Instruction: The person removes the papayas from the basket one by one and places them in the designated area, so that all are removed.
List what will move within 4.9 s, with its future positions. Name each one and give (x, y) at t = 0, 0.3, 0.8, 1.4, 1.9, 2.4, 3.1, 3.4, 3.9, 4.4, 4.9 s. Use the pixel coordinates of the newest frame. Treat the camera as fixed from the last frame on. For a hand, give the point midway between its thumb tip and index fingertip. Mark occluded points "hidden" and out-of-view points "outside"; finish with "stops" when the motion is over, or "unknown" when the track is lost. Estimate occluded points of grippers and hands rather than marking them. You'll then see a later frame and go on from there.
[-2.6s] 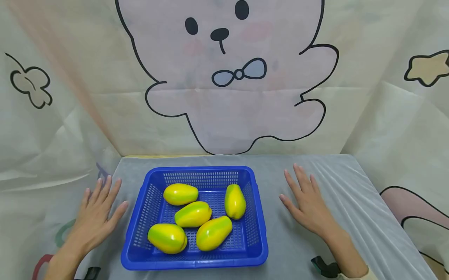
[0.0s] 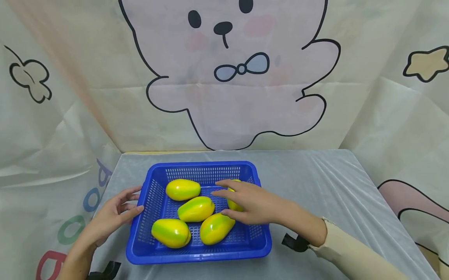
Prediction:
yellow-green papaya: (217, 229) (217, 229) (217, 229) (217, 229) (214, 225) (212, 226) (212, 225) (214, 226) (212, 226) (214, 223) (217, 214)
right hand: (218, 206) (213, 210) (209, 219) (205, 221) (212, 228) (210, 229) (212, 229) (213, 231) (210, 230) (211, 226) (213, 217)

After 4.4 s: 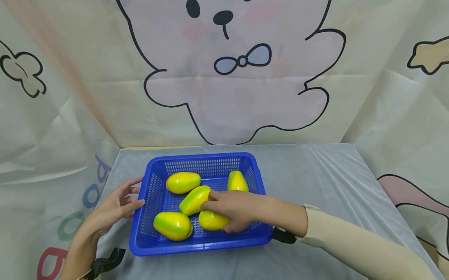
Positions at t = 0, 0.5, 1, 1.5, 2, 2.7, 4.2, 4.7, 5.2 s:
yellow-green papaya: (215, 219) (218, 210) (222, 203) (234, 195) (255, 186) (271, 183) (278, 187) stops
right hand: (213, 222) (215, 213) (218, 204) (235, 191) (259, 181) (276, 177) (282, 180) stops

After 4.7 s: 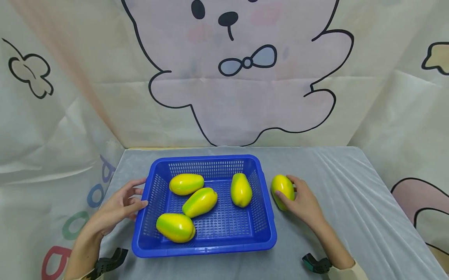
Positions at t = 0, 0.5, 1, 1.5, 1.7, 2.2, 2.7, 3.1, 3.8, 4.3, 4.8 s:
right hand: (286, 185) (288, 183) (287, 178) (273, 176) (262, 180) (252, 186) (265, 167) (256, 176) (231, 192) (221, 194) (210, 195)

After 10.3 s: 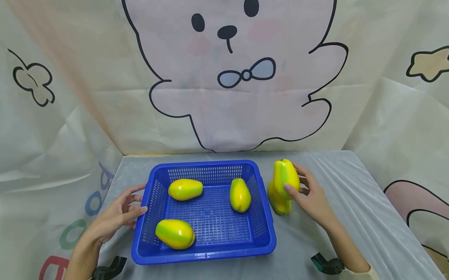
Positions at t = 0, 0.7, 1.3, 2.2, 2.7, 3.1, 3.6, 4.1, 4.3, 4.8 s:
yellow-green papaya: (286, 180) (304, 191) (302, 198) (298, 195) (294, 193) stops
right hand: (291, 176) (307, 186) (306, 192) (308, 190) (298, 177) (281, 175) (260, 171) (237, 181) (233, 181) (230, 188)

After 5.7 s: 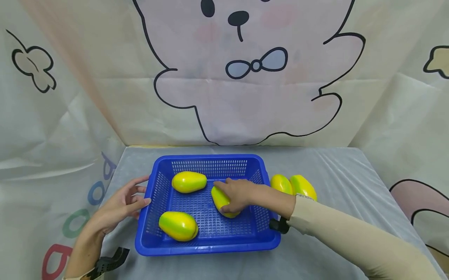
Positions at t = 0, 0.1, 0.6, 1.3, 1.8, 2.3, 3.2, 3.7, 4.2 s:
yellow-green papaya: (225, 201) (224, 201) (221, 202) (224, 200) (231, 198) (240, 193) (279, 187) (288, 186) (301, 181)
right hand: (219, 199) (218, 199) (217, 204) (220, 199) (228, 196) (240, 189) (282, 183) (293, 181) (305, 177)

